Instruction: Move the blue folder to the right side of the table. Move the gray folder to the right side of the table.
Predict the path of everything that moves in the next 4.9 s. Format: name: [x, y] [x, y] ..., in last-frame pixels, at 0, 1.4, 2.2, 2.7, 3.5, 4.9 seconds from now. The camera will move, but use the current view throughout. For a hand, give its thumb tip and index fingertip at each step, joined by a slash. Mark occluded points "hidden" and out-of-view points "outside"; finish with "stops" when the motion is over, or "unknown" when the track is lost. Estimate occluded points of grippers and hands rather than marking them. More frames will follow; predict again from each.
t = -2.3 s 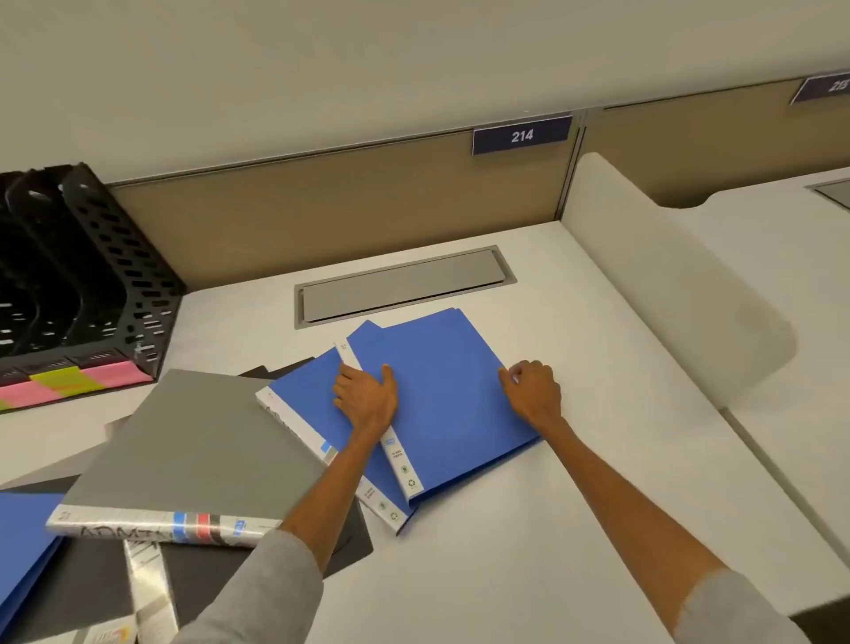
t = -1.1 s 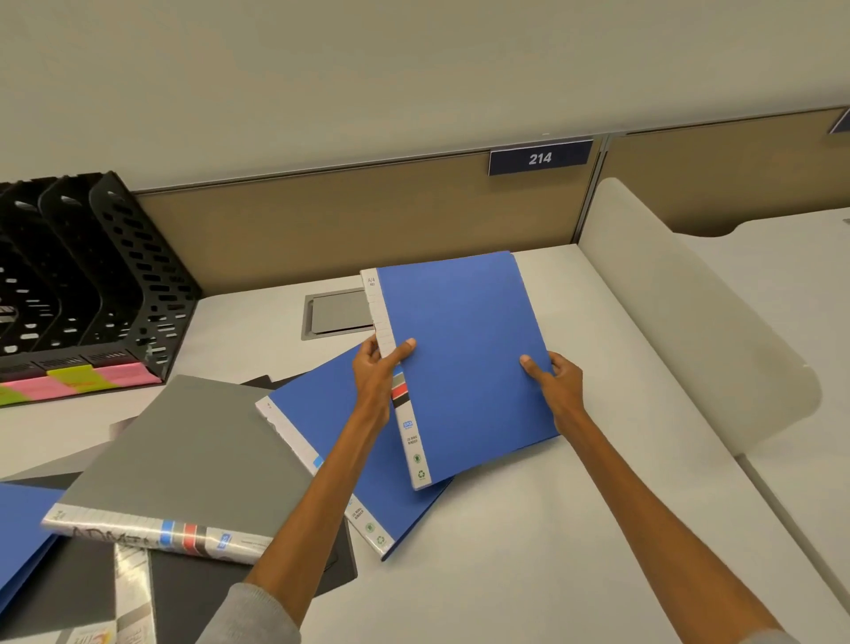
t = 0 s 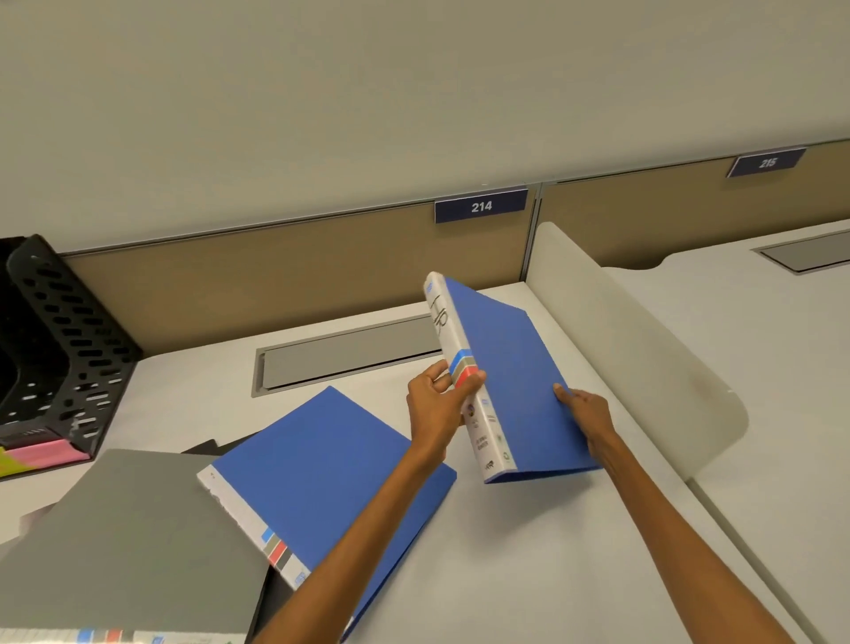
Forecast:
blue HR folder: [509, 385] [546, 391] [461, 377] stops
left hand: [480, 373]/[457, 360] [433, 412]/[416, 396] [62, 555]/[63, 541] outside outside outside
right hand: [553, 384]/[561, 411] [478, 401]/[488, 389] [181, 504]/[202, 482] outside outside outside

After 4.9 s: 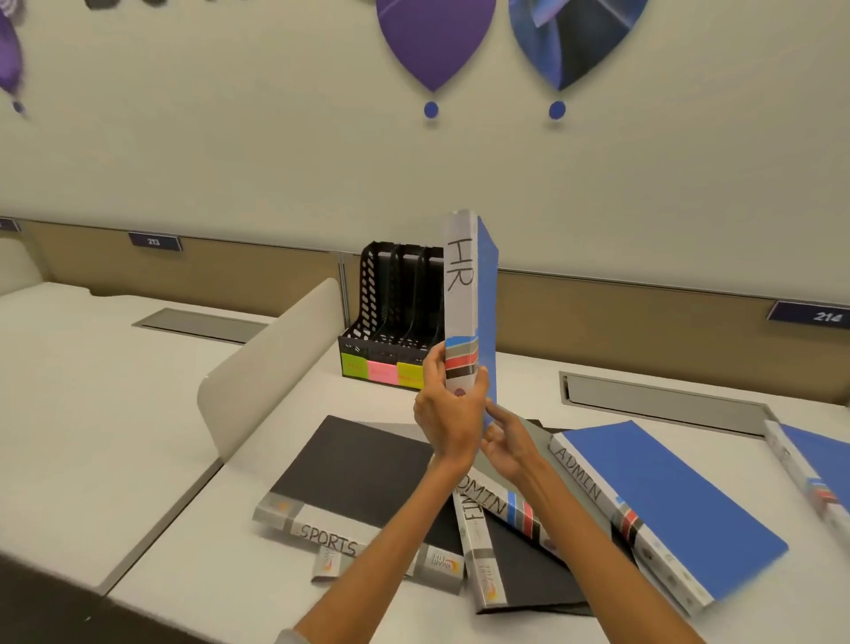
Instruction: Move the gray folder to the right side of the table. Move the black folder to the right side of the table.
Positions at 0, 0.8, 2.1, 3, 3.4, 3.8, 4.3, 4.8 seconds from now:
blue HR folder: [471, 312] [579, 357] outside outside outside stops
left hand: [485, 366]/[446, 342] [539, 392]/[522, 363] outside/[827, 461] outside/[823, 488] [686, 458]/[686, 448] [582, 447]/[584, 436] [488, 449]/[492, 434] [410, 456]/[408, 448]
right hand: [479, 401]/[472, 401] [624, 426]/[659, 426] outside outside [815, 470]/[806, 463] [694, 480]/[686, 473] [572, 471]/[567, 466] [474, 466]/[472, 460]

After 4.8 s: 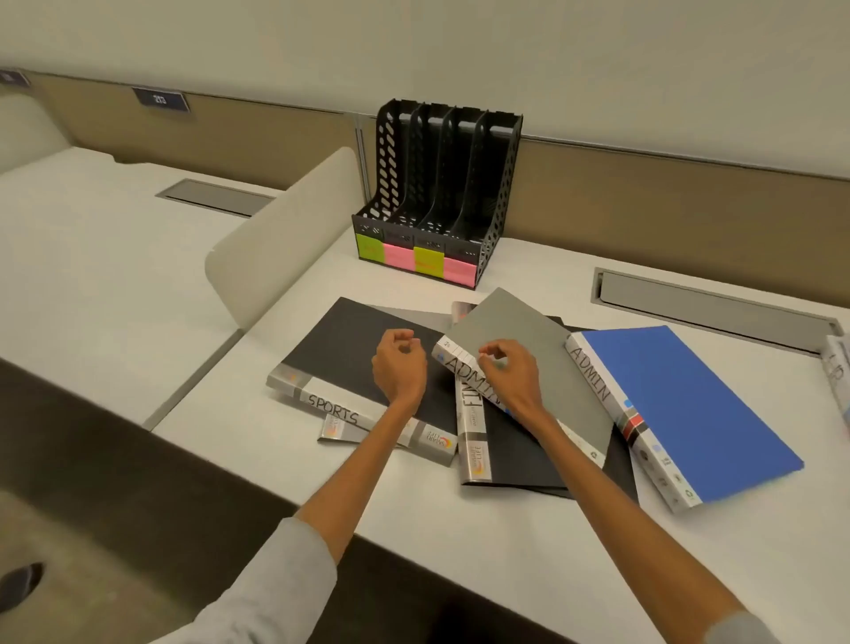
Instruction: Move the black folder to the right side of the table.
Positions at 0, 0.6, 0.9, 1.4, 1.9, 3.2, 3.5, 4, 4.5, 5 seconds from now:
black SPORTS folder: [361, 369] [375, 367] [380, 365] [390, 321] [371, 276] [635, 322] [728, 367] [749, 390] [752, 402] [754, 405]
left hand: [414, 341]/[412, 334] [335, 387]/[309, 395] [323, 381]/[308, 388] [327, 309]/[306, 297] [277, 228]/[261, 209] [623, 325]/[591, 303] [728, 383]/[714, 364] [735, 395]/[718, 388] [733, 419]/[704, 398] [725, 423]/[701, 396]
right hand: [479, 356]/[479, 351] [401, 396]/[406, 383] [399, 401]/[411, 387] [392, 353]/[404, 344] [412, 298]/[441, 293] [707, 404]/[704, 412] [845, 440]/[848, 456] [820, 452]/outside [761, 436]/[785, 431] [754, 433]/[769, 427]

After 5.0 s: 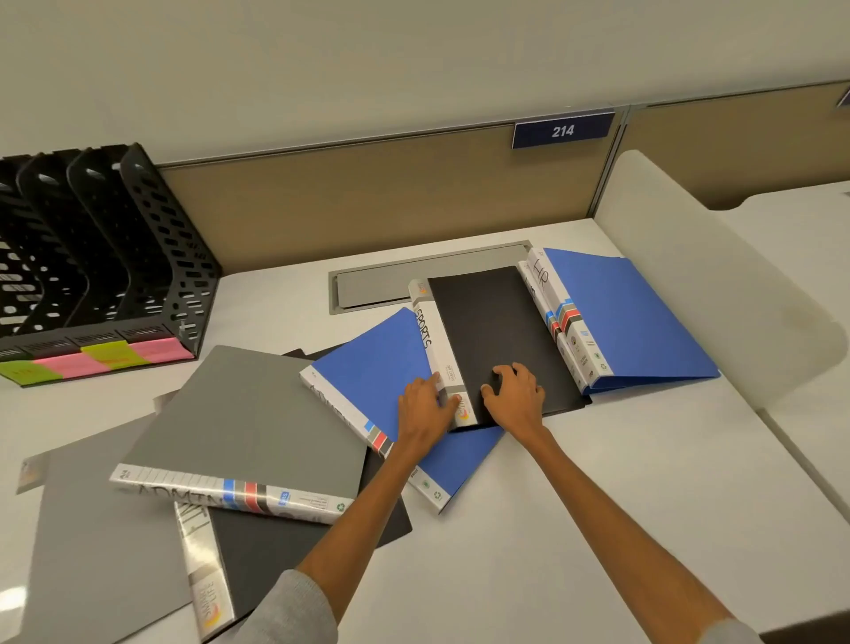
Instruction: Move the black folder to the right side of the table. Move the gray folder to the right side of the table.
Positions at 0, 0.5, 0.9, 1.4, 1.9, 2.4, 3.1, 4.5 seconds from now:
gray SPORTS folder: [100, 538] [100, 538] [100, 538] [100, 538] [101, 528] [96, 527] outside [362, 313]
left hand: [457, 393]/[436, 374] [366, 395]/[366, 376] [214, 450]/[220, 415] [30, 565]/[4, 540] [23, 615]/outside [19, 617]/[3, 601] outside [297, 399]/[290, 355]
right hand: [485, 386]/[497, 370] [407, 389]/[417, 368] [272, 422]/[284, 399] [90, 521]/[84, 507] [96, 588]/[108, 548] [103, 576]/[118, 537] outside/[62, 483] [439, 387]/[464, 369]

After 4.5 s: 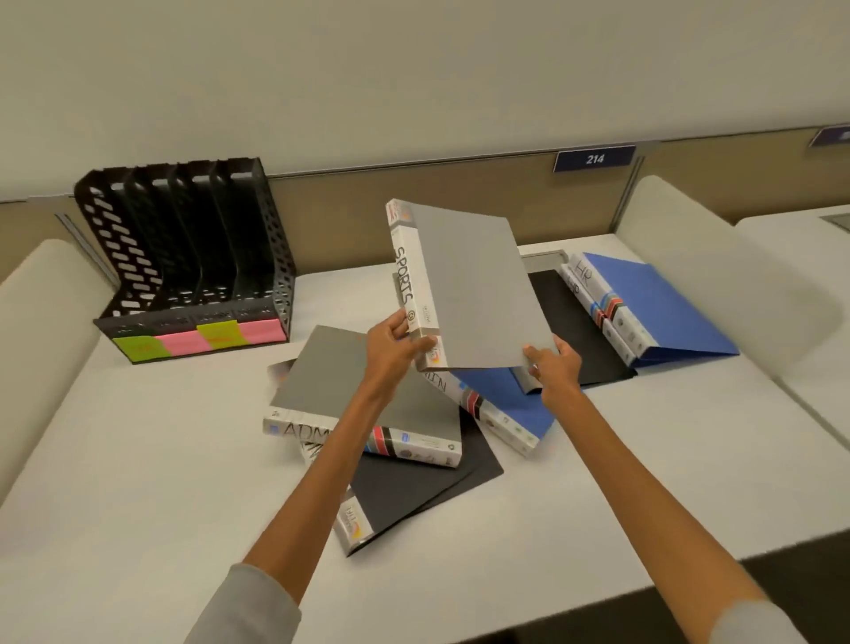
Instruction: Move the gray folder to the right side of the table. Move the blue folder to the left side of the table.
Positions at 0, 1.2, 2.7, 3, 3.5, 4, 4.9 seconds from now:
gray SPORTS folder: [467, 285] [542, 328] stops
blue ADMIN folder: [502, 402] [502, 402] [464, 371] [429, 353] [367, 307] [336, 307] [146, 384]
left hand: [432, 344]/[427, 310] [528, 359]/[511, 359] [467, 416]/[452, 420] [423, 400]/[409, 400] [362, 375]/[333, 362] [325, 368]/[302, 364] [38, 454]/[56, 446]
right hand: [525, 348]/[541, 337] [564, 361]/[570, 346] [481, 423]/[498, 425] [448, 407]/[469, 415] [389, 391]/[395, 389] [369, 387]/[380, 380] [234, 427]/[242, 407]

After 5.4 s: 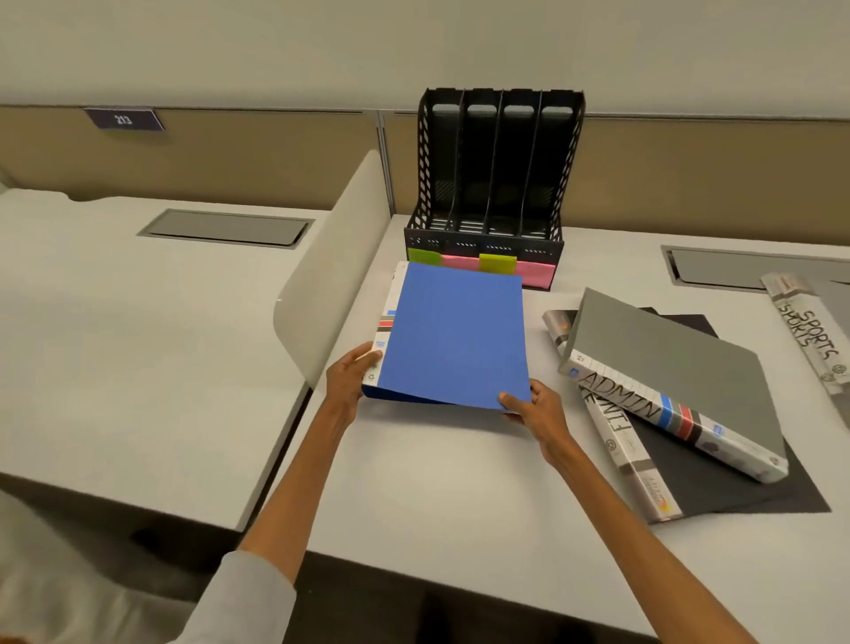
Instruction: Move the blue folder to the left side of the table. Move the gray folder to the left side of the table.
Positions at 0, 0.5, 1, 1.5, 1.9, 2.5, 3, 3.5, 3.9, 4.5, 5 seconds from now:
gray ADMIN folder: [675, 376] [675, 376] [675, 376] [675, 376] [663, 370] [676, 354] [656, 311] [590, 295] [567, 301] [545, 287] [491, 301]
left hand: [382, 355]/[376, 346] [385, 367]/[378, 358] [388, 368]/[376, 357] [480, 350]/[469, 334] [594, 355]/[563, 353] [611, 307]/[599, 319] [590, 240]/[573, 254] [621, 284]/[577, 272] [590, 318]/[559, 291] [507, 305]/[499, 266] [430, 325]/[419, 288]
right hand: [499, 394]/[505, 382] [490, 405]/[508, 407] [498, 411]/[524, 402] [597, 379]/[594, 409] [747, 421]/[779, 439] [815, 398]/[811, 404] [794, 355]/[761, 369] [693, 355]/[669, 355] [669, 355]/[704, 363] [607, 354]/[639, 327] [532, 361]/[569, 350]

